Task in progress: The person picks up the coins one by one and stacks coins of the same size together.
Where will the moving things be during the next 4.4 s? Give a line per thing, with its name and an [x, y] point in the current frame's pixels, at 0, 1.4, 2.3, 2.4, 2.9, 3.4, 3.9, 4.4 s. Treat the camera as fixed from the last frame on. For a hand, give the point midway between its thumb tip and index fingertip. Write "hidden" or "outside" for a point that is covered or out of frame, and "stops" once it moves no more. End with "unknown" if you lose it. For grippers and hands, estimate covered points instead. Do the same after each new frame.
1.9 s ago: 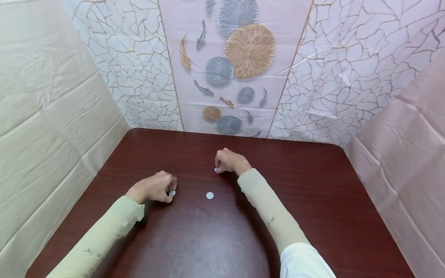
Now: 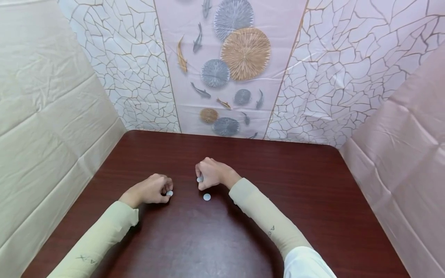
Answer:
small silver coin: [200, 179] [172, 191] stops
right hand: [206, 181] [180, 195] [179, 193] [179, 193] [179, 193] [179, 193] [179, 193] [188, 187]

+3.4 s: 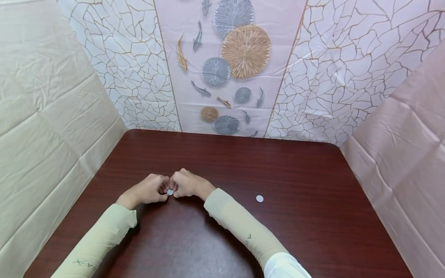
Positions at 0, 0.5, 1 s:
right hand: [179, 192] [180, 192] [189, 186]

